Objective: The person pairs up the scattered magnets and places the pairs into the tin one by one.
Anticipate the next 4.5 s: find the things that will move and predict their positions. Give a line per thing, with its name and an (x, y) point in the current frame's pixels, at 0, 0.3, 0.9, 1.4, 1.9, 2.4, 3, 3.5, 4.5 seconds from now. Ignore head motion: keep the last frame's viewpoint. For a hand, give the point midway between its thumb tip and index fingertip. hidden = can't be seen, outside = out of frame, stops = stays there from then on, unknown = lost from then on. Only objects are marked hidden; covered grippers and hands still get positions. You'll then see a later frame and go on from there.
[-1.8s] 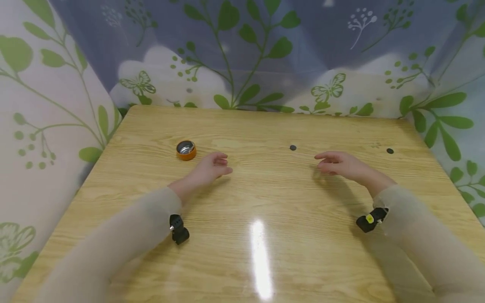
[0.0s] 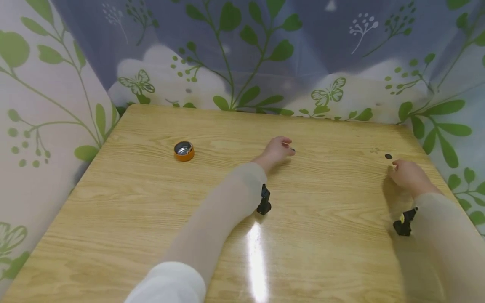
small black disc magnet: (293, 150) (293, 150) (294, 155) (294, 156) (296, 158) (302, 161) (313, 162) (319, 163) (318, 162)
small black disc magnet: (388, 156) (388, 156) (381, 160) (374, 163) (358, 164) (347, 163) (341, 163) (324, 161) (321, 161)
left hand: (291, 148) (289, 150) (291, 155) (291, 157) (292, 159) (294, 160) (304, 161) (312, 160) (314, 160)
right hand: (385, 166) (378, 163) (372, 161) (367, 163) (354, 163) (344, 163) (340, 164) (323, 162) (318, 161)

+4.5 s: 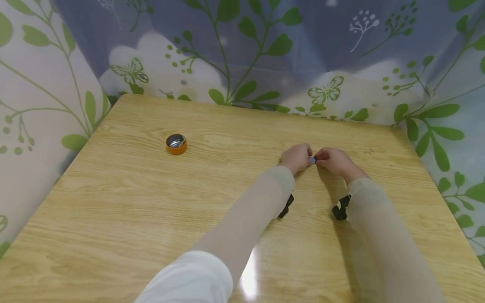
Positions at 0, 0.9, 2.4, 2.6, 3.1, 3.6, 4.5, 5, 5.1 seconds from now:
small black disc magnet: (311, 161) (312, 159) (321, 158) (320, 157) (321, 158) (321, 158) (328, 159) (312, 153) (308, 151)
small black disc magnet: (314, 159) (314, 158) (322, 157) (321, 156) (322, 157) (322, 157) (329, 158) (313, 152) (309, 150)
left hand: (308, 158) (290, 153) (201, 159) (188, 156) (173, 144) (179, 141) stops
right hand: (312, 159) (309, 160) (318, 160) (318, 160) (318, 159) (318, 159) (324, 160) (309, 154) (305, 153)

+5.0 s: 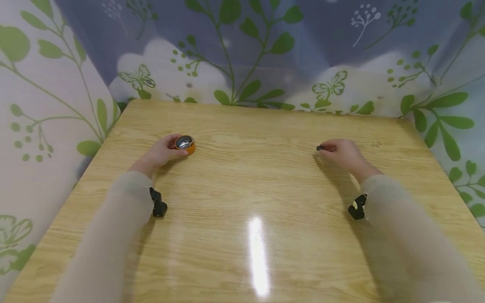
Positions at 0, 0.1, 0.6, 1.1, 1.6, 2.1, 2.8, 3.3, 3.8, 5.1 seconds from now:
small black disc magnet: (319, 148) (315, 147) (300, 145) (288, 139) (276, 139) (260, 139) (241, 138) (229, 137) (219, 138) hidden
small black disc magnet: (320, 147) (316, 146) (301, 144) (288, 138) (276, 139) (261, 138) (242, 138) (230, 136) (220, 137) hidden
right hand: (316, 149) (312, 148) (298, 146) (286, 142) (274, 141) (260, 141) (242, 141) (232, 139) (221, 139) (193, 140)

